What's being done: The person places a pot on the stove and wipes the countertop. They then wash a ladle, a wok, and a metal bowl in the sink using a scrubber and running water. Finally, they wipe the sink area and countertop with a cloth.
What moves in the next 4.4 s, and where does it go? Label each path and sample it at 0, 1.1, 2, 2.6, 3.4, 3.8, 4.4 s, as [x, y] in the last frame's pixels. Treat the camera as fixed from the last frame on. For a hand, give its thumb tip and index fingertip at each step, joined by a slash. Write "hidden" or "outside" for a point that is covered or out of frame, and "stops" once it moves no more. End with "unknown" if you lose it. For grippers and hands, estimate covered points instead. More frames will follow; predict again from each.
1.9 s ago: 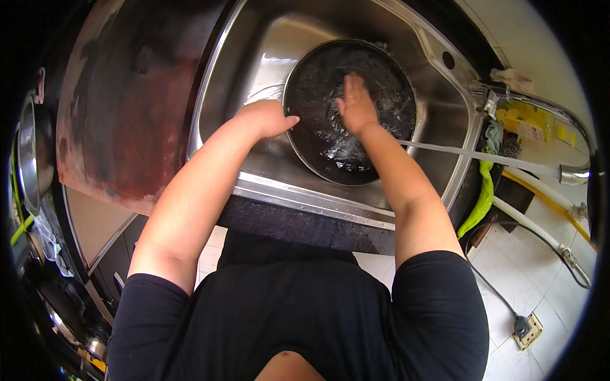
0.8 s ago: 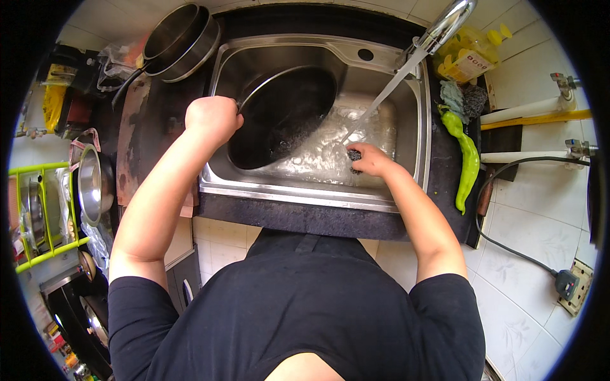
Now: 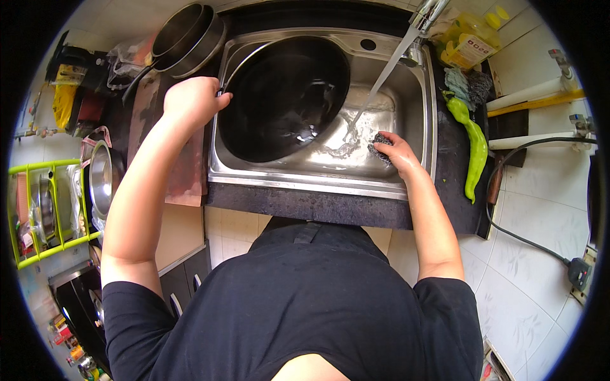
black wok: [284, 99] [315, 119] [311, 116] [314, 121] [315, 117] [316, 118] [320, 120]
left hand: [227, 98]/[210, 99] [284, 153]/[274, 151] [285, 151]/[275, 153] [285, 152]/[275, 151] [276, 137]/[272, 147] [280, 141]/[270, 148] [281, 143]/[272, 156]
right hand: [376, 145]/[378, 135] [327, 114]/[338, 97] [303, 157]/[302, 142] [307, 160]/[300, 142] [279, 145]/[284, 133] [347, 124]/[349, 105] [353, 161]/[348, 150]

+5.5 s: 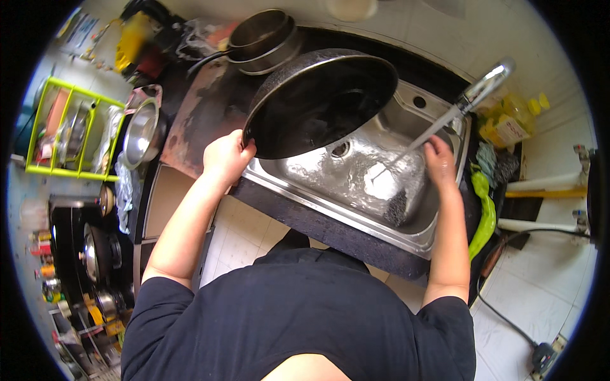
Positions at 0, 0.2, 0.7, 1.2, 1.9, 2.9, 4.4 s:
black wok: [320, 105] [305, 100] [233, 110] [162, 165] [143, 268] [118, 260] [117, 207]
light blue and gray cloth: [124, 215] [124, 215] [124, 215] [124, 215] [124, 215] [131, 205] [139, 212]
left hand: [252, 142]/[244, 144] [230, 153]/[220, 154] [199, 172]/[201, 174] [164, 207]/[170, 217] [166, 293]/[173, 295] [137, 290]/[140, 296] [143, 240]/[140, 219]
right hand: [427, 145]/[429, 137] [434, 123]/[432, 122] [415, 148]/[414, 147] [357, 126]/[361, 118] [180, 179]/[171, 171] [139, 217]/[138, 215] [129, 202]/[134, 195]

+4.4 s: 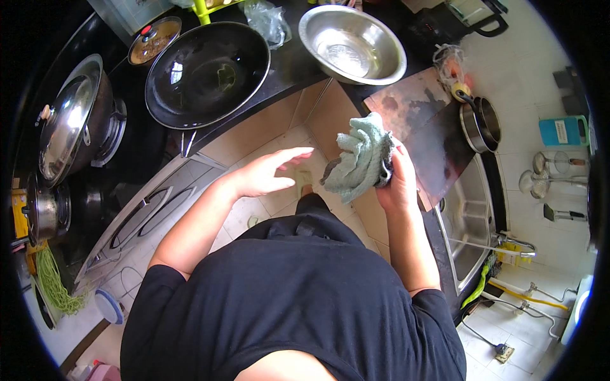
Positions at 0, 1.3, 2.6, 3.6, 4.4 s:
light blue and gray cloth: [360, 157] [446, 143] [445, 266] [453, 295] [490, 149]
stainless steel bowl: [352, 45] [356, 48] [455, 162] [448, 223] [462, 225]
left hand: [289, 184]/[310, 149] [355, 86]/[348, 99] [428, 180]/[426, 178] [435, 218]/[430, 219] [482, 166]/[486, 155]
right hand: [391, 148]/[383, 136] [450, 141]/[452, 133] [435, 270]/[446, 260] [454, 299]/[459, 295] [453, 281]/[454, 277]

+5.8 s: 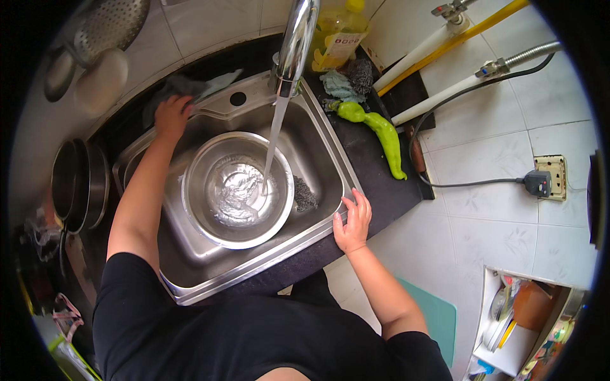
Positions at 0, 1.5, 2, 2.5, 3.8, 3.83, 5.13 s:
light blue and gray cloth: [186, 92] [297, 83] [331, 123] [357, 160] [223, 277] [215, 273] [240, 198]
long green pepper: [381, 131] [405, 155] [414, 141] [415, 142] [370, 133] [370, 133] [372, 138]
left hand: [189, 107]/[188, 97] [339, 86]/[332, 81] [368, 144]/[370, 127] [384, 183]/[392, 169] [219, 276]/[210, 266] [207, 269]/[199, 258] [216, 198]/[217, 203]
right hand: [338, 214]/[346, 199] [417, 198]/[422, 166] [420, 180]/[423, 152] [424, 178]/[425, 150] [384, 159]/[393, 140] [380, 161]/[389, 142] [253, 187]/[247, 178]

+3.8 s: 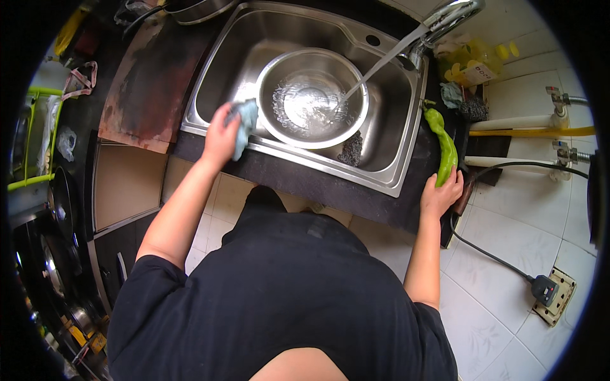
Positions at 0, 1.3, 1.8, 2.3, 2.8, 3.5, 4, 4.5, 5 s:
light blue and gray cloth: [241, 125] [305, 111] [279, 102] [301, 117] [295, 96] [305, 104] [284, 94] [289, 105] [315, 107]
left hand: [239, 116]/[244, 103] [289, 94]/[283, 101] [288, 90]/[295, 97] [288, 93]/[285, 96] [286, 87]/[292, 97] [291, 91]/[288, 103] [284, 84]/[295, 99] [288, 88]/[297, 95] [293, 113]/[301, 98]
right hand: [435, 175]/[453, 165] [322, 114]/[323, 104] [273, 106]/[278, 99] [319, 117]/[315, 106] [308, 102]/[306, 90] [320, 101]/[326, 98] [284, 98]/[284, 94] [299, 99]/[302, 99] [325, 119]/[332, 113]

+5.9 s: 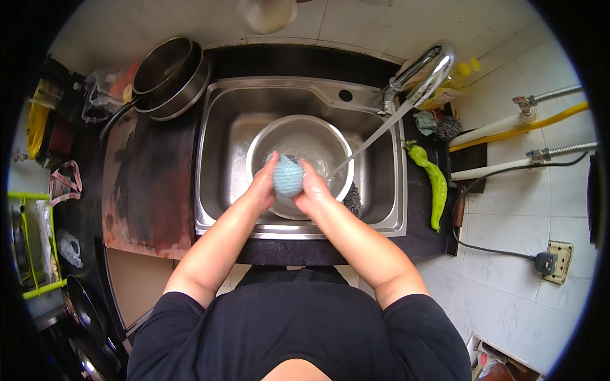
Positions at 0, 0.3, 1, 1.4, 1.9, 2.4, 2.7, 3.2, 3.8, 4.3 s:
light blue and gray cloth: [288, 176] [288, 179] [286, 172] [289, 188] [412, 209] [396, 132] [414, 169] [408, 234] [213, 275] [148, 250]
left hand: [277, 154]/[287, 156] [289, 151]/[296, 144] [292, 162]/[294, 165] [290, 155]/[297, 164] [268, 188]/[266, 179] [275, 233]/[274, 224] [278, 233]/[280, 222] [223, 274]/[221, 264] [173, 325]/[172, 318] [156, 301]/[154, 291]
right hand: [305, 159]/[292, 162] [294, 166]/[276, 177] [272, 197]/[277, 195] [296, 201]/[306, 191] [388, 217]/[401, 214] [389, 126]/[397, 111] [406, 174]/[410, 157] [381, 243]/[398, 229] [205, 265]/[199, 252] [163, 262]/[154, 260]

